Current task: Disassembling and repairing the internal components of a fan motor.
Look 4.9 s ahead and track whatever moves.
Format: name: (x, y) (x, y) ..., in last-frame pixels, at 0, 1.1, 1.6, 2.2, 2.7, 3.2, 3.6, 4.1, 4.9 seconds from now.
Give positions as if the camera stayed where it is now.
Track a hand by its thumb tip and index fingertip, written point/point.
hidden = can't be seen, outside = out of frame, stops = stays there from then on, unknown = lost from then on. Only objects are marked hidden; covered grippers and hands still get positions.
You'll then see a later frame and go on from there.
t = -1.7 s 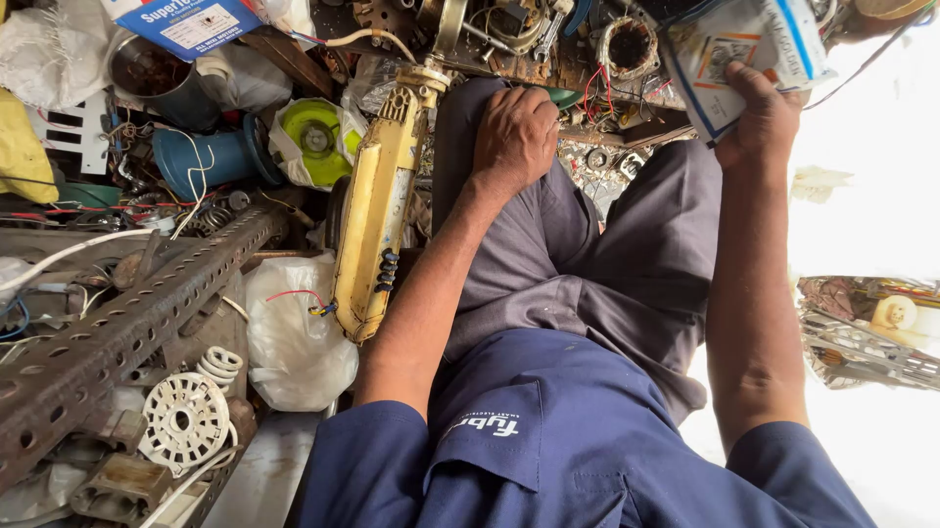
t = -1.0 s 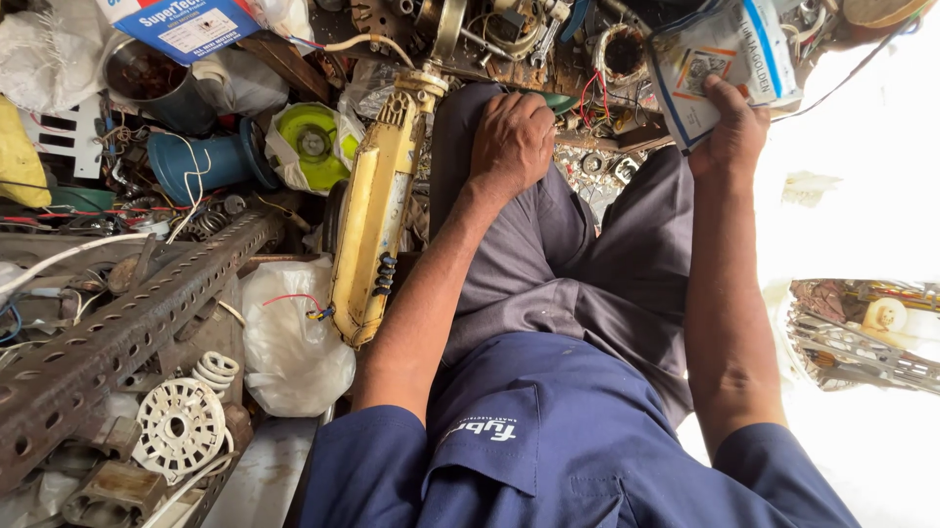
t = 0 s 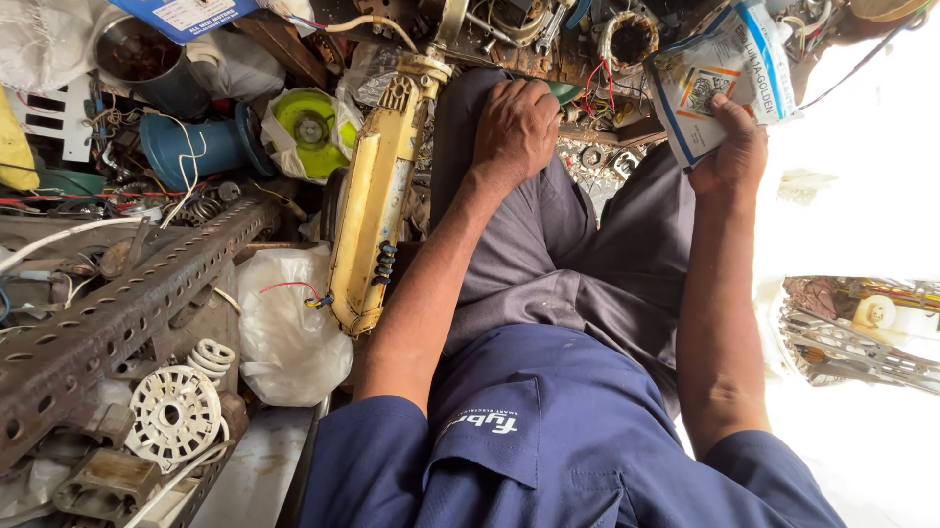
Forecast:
white and blue varnish pouch: (720, 81) (694, 80) (690, 62) (693, 53) (695, 46) (687, 48) (704, 48) (708, 49) (721, 62)
right hand: (720, 100)/(722, 80) (690, 101)/(703, 74) (688, 81)/(693, 62) (688, 64)/(694, 50) (696, 55)/(699, 36) (688, 59)/(696, 46) (699, 60)/(703, 44) (706, 62)/(706, 51) (723, 78)/(721, 64)

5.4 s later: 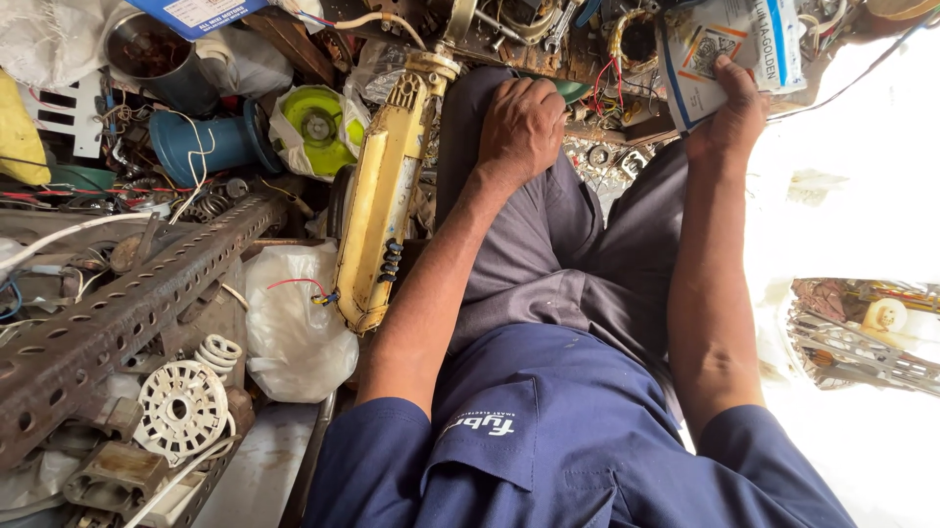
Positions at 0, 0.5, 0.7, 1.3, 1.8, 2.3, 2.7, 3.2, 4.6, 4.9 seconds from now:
white and blue varnish pouch: (727, 53) (742, 54) (740, 63) (730, 84) (750, 65) (737, 80) (728, 89) (721, 90) (744, 83) (749, 60)
right hand: (724, 61)/(724, 52) (738, 64)/(739, 50) (739, 75)/(734, 65) (732, 101)/(732, 85) (753, 75)/(748, 63) (736, 98)/(734, 81) (729, 108)/(725, 90) (718, 107)/(718, 86) (743, 100)/(741, 81) (752, 74)/(749, 59)

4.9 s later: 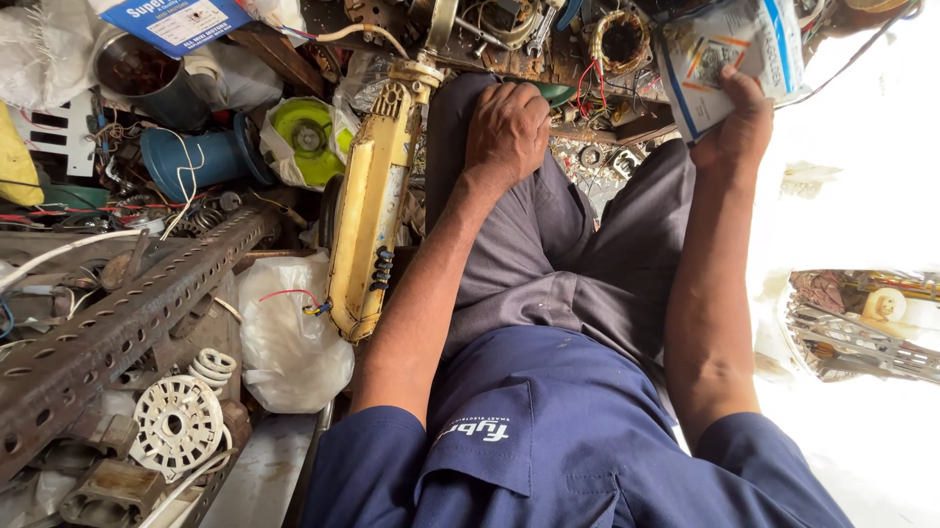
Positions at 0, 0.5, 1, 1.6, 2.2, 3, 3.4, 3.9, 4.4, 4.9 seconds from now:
white and blue varnish pouch: (727, 59) (712, 51) (685, 51) (670, 58) (688, 96) (809, 100) (810, 103) (785, 97) (759, 80) (773, 41)
small square motor stator with copper windings: (621, 41) (621, 41) (621, 41) (621, 41) (621, 41) (621, 41) (627, 45) (616, 67) (625, 88) (630, 99)
left hand: (548, 117)/(540, 118) (546, 115)/(539, 116) (546, 117)/(539, 116) (546, 116)/(539, 117) (552, 115)/(548, 112) (630, 92)/outside (627, 84)/outside (627, 91)/(612, 56) (608, 97)/(638, 78) (597, 107)/(633, 76)
right hand: (730, 72)/(727, 57) (716, 54)/(713, 52) (684, 59)/(682, 51) (667, 78)/(672, 53) (692, 109)/(690, 86) (809, 134)/(809, 82) (814, 134)/(813, 84) (787, 133)/(788, 85) (766, 113)/(753, 69) (791, 71)/(778, 27)

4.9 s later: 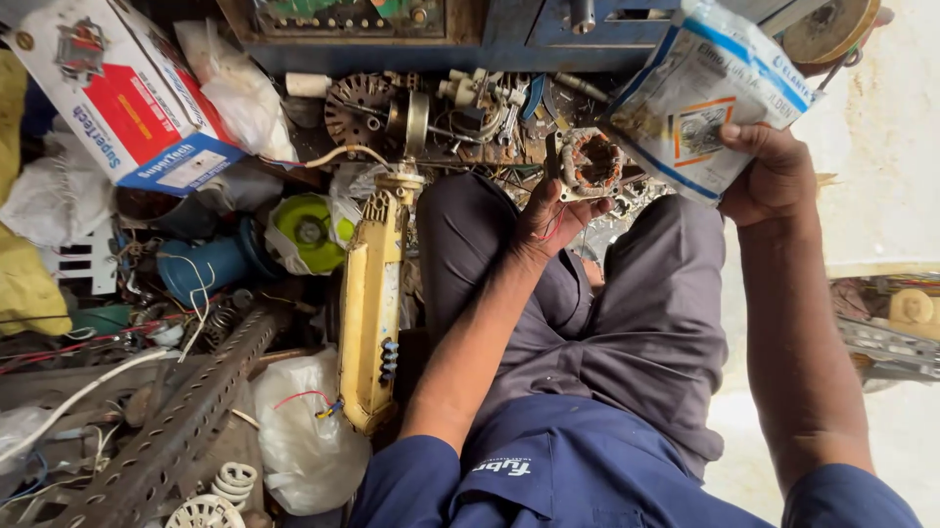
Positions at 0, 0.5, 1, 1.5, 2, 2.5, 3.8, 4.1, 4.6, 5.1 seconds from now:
white and blue varnish pouch: (708, 106) (713, 117) (719, 129) (710, 136) (694, 151) (675, 150) (675, 133) (681, 130) (705, 104) (719, 105)
left hand: (551, 182)/(585, 143) (548, 183)/(587, 148) (541, 181)/(582, 145) (535, 177)/(569, 146) (537, 178)/(573, 145) (547, 179)/(579, 154) (568, 187)/(588, 160) stops
right hand: (729, 134)/(711, 90) (734, 143)/(723, 96) (737, 158)/(726, 111) (734, 165)/(721, 126) (720, 183)/(706, 133) (696, 179)/(685, 131) (700, 163)/(699, 109) (701, 161)/(697, 108) (718, 136)/(721, 95) (736, 137)/(735, 90)

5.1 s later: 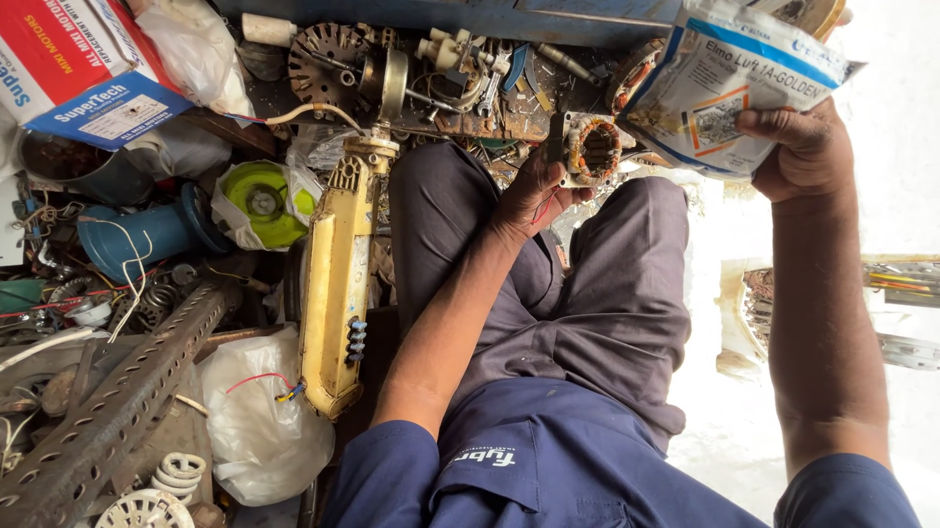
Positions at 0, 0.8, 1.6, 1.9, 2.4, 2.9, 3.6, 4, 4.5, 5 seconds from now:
white and blue varnish pouch: (727, 88) (724, 84) (731, 117) (735, 108) (726, 124) (725, 116) (695, 133) (695, 136) (700, 133) (694, 111)
left hand: (557, 167)/(580, 136) (553, 165)/(579, 132) (548, 159)/(579, 126) (546, 161)/(580, 124) (542, 158)/(583, 131) (539, 157)/(581, 131) (541, 156)/(578, 130) (546, 156)/(579, 131) (546, 156)/(578, 132) (554, 161)/(579, 138)
right hand: (742, 123)/(744, 74) (735, 113)/(738, 68) (744, 149)/(744, 103) (745, 140)/(747, 95) (738, 156)/(740, 110) (741, 149)/(737, 99) (709, 163)/(707, 114) (710, 165)/(709, 113) (716, 164)/(715, 114) (702, 145)/(705, 88)

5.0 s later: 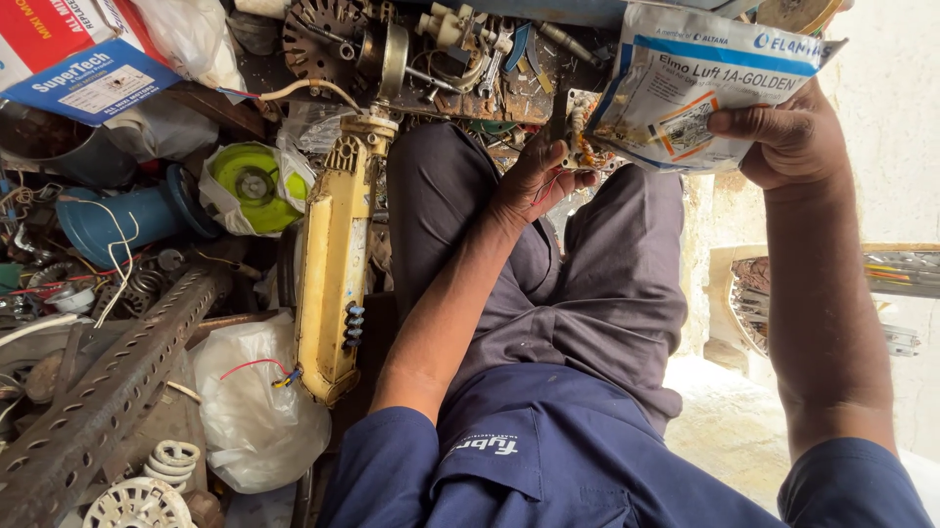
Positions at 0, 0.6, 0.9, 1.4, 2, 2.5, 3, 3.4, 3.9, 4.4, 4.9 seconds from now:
white and blue varnish pouch: (707, 91) (714, 92) (725, 76) (731, 82) (750, 85) (739, 93) (730, 75) (651, 26) (587, 30) (550, 36) (576, 18)
small square motor stator with copper windings: (580, 129) (584, 132) (589, 135) (593, 139) (601, 142) (599, 136) (537, 112) (508, 97) (494, 89) (498, 91) (562, 113)
left hand: (559, 144)/(584, 121) (568, 148)/(588, 115) (574, 152)/(592, 115) (579, 160)/(591, 112) (587, 166)/(595, 103) (576, 160)/(590, 106) (512, 151)/(538, 67) (472, 140)/(501, 62) (460, 134)/(493, 64) (464, 136)/(498, 75) (543, 149)/(543, 71)
right hand: (714, 126)/(719, 67) (719, 127)/(726, 65) (733, 111)/(736, 63) (740, 119)/(744, 67) (758, 113)/(762, 62) (757, 127)/(749, 84) (748, 119)/(725, 76) (667, 62)/(634, 64) (615, 52)/(553, 36) (545, 64)/(503, 104) (566, 190)/(615, 125)

